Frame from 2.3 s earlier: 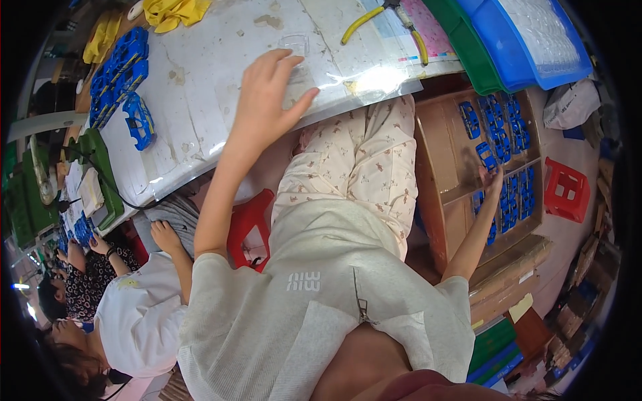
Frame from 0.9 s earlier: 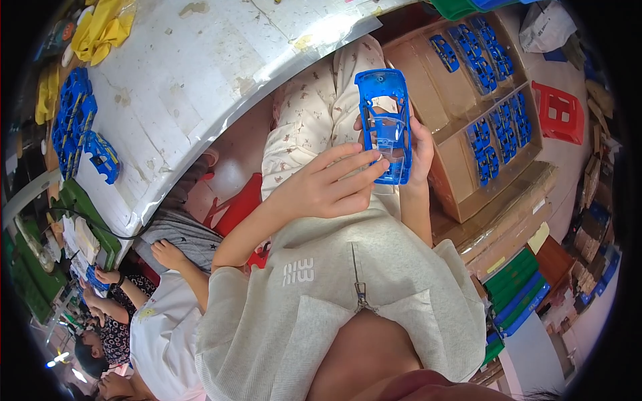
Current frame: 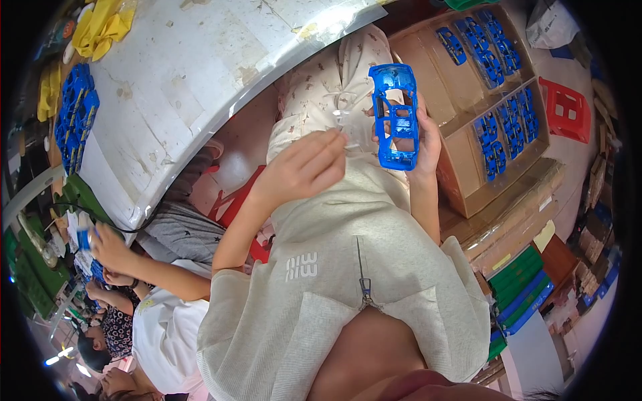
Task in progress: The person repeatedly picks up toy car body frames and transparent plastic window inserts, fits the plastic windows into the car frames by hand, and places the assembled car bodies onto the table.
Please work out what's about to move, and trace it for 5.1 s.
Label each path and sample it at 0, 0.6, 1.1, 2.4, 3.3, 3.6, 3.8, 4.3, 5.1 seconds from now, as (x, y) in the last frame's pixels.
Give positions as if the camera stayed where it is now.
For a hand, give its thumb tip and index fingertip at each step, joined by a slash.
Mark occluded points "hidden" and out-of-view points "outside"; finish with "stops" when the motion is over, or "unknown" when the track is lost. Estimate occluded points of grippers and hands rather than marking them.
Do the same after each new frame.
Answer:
blue toy car body: (395, 116) (386, 121) (382, 122) (367, 123) (374, 118) (365, 113) (363, 111) (365, 108) (336, 103)
clear plastic window insert: (346, 118) (388, 130) (385, 126) (369, 124) (375, 120) (368, 116) (366, 113) (367, 110) (339, 108)
left hand: (334, 156)/(335, 158) (373, 163)/(378, 154) (382, 166)/(387, 144) (363, 112)/(351, 98) (373, 103)/(360, 95) (363, 96)/(353, 87) (358, 94)/(351, 85) (374, 114)/(363, 91) (370, 124)/(326, 75)
right hand: (425, 105)/(398, 83) (416, 111)/(388, 88) (413, 112)/(391, 90) (376, 113)/(378, 113) (383, 108)/(387, 108) (378, 115)/(376, 105) (373, 121)/(367, 110) (376, 117)/(374, 110) (350, 157)/(366, 108)

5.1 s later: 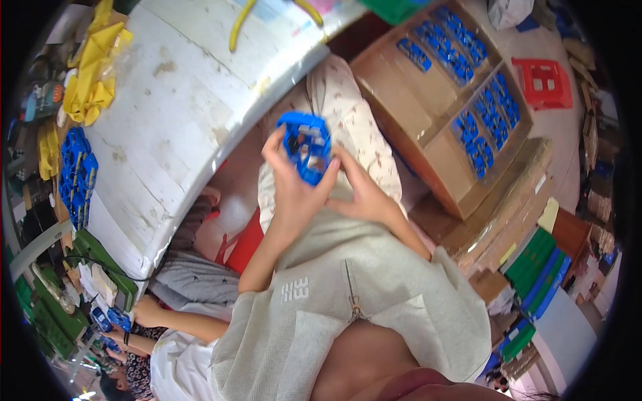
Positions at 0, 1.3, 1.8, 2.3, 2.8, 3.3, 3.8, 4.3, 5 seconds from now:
blue toy car body: (305, 146) (116, 192) (116, 192) hidden hidden hidden hidden hidden hidden
blue toy car body: (414, 54) (414, 54) (414, 54) (413, 60) (432, 96) (361, 142) (353, 163) (346, 162) (331, 175)
clear plastic window insert: (308, 150) (116, 192) (116, 192) hidden hidden hidden hidden hidden hidden
clear plastic window insert: hidden hidden (132, 65) (194, 108) (234, 118) (316, 133) (363, 172) (355, 160) (344, 169)
left hand: (335, 161)/(286, 127) (150, 48)/(141, 35) (150, 104)/(140, 83) (192, 141)/(195, 124) (252, 142)/(248, 122) (311, 173)/(323, 158) (339, 206)/(356, 203) (352, 193)/(366, 185) (335, 145)/(330, 138)
right hand: (325, 193)/(329, 147) (397, 116)/(390, 113) (424, 69)/(428, 66) (426, 61)/(419, 65) (454, 90)/(438, 91) (392, 121)/(368, 116) (392, 136)/(357, 120) (389, 140)/(352, 126) (369, 155)/(347, 133)

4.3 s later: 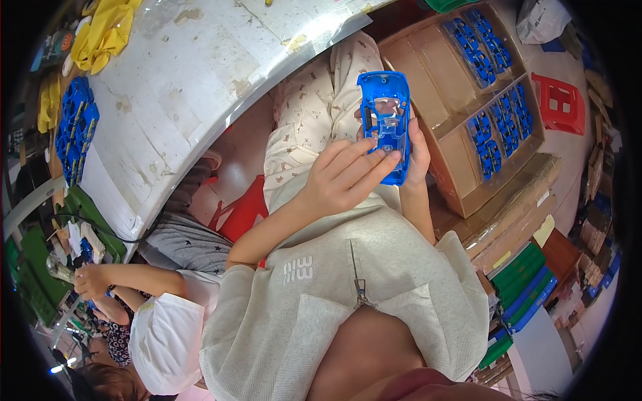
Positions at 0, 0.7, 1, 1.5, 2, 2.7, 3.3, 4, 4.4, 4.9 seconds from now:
blue toy car body: (385, 126) (371, 136) (367, 129) (363, 127) (354, 120) (356, 111) (157, 102) (113, 165) stops
blue toy car body: hidden hidden hidden hidden hidden hidden (486, 148) (491, 148) (474, 120) (404, 139)
clear plastic window insert: (386, 130) (376, 137) (369, 130) (366, 128) (357, 122) (356, 115) (157, 103) (113, 165) stops
clear plastic window insert: hidden hidden hidden hidden hidden hidden hidden (153, 16) (146, 44) (271, 92)
left hand: (373, 166)/(392, 158) (364, 113)/(359, 104) (358, 114)/(348, 101) (358, 114)/(346, 103) (347, 104)/(336, 93) (377, 133)/(344, 95) (163, 110)/(143, 113) (150, 28)/(143, 12) (127, 49)/(129, 45) (223, 86)/(237, 81)
right hand: (420, 117)/(381, 98) (401, 127)/(377, 103) (373, 119)/(376, 115) (373, 115)/(377, 116) (365, 128)/(362, 113) (359, 131)/(365, 116) (487, 135)/(489, 135) (504, 139)/(495, 144) (498, 122)/(485, 114) (443, 126)/(374, 85)

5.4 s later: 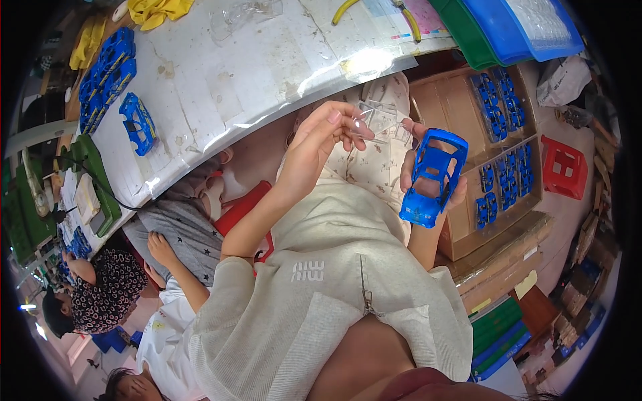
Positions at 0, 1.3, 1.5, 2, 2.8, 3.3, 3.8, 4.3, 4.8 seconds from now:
blue toy car body: (433, 177) (407, 148) (419, 114) (369, 73) (361, 75) (361, 82) (392, 145) (392, 149) (391, 152)
clear plastic window insert: (379, 122) (401, 155) (352, 119) (364, 81) (363, 79) (363, 88) (392, 148) (392, 150) (391, 153)
left hand: (340, 111)/(359, 116) (364, 187)/(383, 182) (327, 143)/(336, 134) (354, 121)/(367, 105) (365, 110)/(369, 98) (354, 64)/(337, 51) (392, 131)/(385, 119) (389, 135)/(380, 125) (389, 137)/(382, 126)
right hand: (471, 178)/(417, 121) (431, 142)/(417, 122) (428, 127)/(437, 84) (346, 97)/(401, 76) (342, 104)/(389, 83) (340, 110)/(390, 92) (397, 139)/(400, 133) (399, 139)/(401, 141) (399, 142)/(402, 144)

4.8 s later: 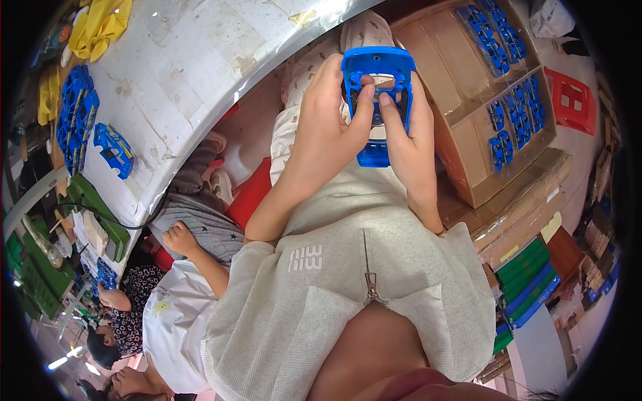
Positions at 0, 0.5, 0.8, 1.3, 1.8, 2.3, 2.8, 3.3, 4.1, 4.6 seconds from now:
blue toy car body: (378, 105) (362, 90) (363, 90) (359, 94) (361, 95) (357, 95) (357, 97) (358, 98) (160, 105) (104, 120)
clear plastic window insert: (378, 106) (366, 92) (366, 92) (361, 94) (363, 95) (359, 95) (359, 97) (360, 98) (157, 107) (104, 120)
left hand: (371, 89)/(360, 77) (355, 72)/(342, 65) (355, 74)/(345, 68) (368, 103)/(367, 91) (367, 110)/(367, 93) (362, 114)/(361, 87) (366, 110)/(365, 91) (363, 123)/(359, 88) (166, 98)/(141, 96) (121, 108)/(103, 125)
right hand: (385, 91)/(390, 93) (372, 106)/(364, 82) (372, 103)/(366, 82) (371, 106)/(364, 89) (372, 109)/(366, 90) (368, 108)/(364, 92) (371, 109)/(364, 94) (371, 110)/(363, 93) (482, 116)/(481, 111) (503, 146)/(502, 152)

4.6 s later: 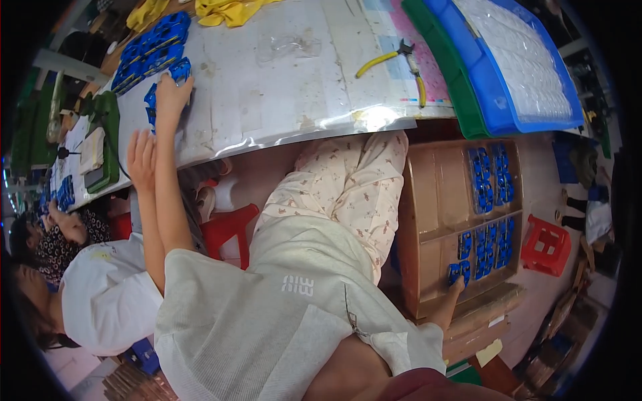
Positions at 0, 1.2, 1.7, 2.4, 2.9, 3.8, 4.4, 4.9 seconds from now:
blue toy car body: (178, 72) (138, 123) stops
blue toy car body: (457, 273) (372, 195) (379, 203) (395, 203) (391, 204) (387, 206) stops
clear plastic window insert: (178, 73) (137, 123) stops
clear plastic window insert: hidden (217, 54) (274, 134) (392, 202) (390, 206) (383, 211) stops
left hand: (191, 76)/(166, 75) (225, 54)/(211, 47) (277, 120)/(287, 107) (364, 228)/(383, 222) (366, 231)/(387, 221) (362, 232)/(380, 226) (363, 235)/(380, 233) (367, 234)/(380, 231)
right hand: (458, 274)/(455, 279) (364, 206)/(367, 196) (373, 207)/(389, 196) (414, 209)/(408, 188) (408, 210)/(401, 188) (403, 212)/(399, 190) (408, 216)/(400, 190) (408, 217)/(395, 189)

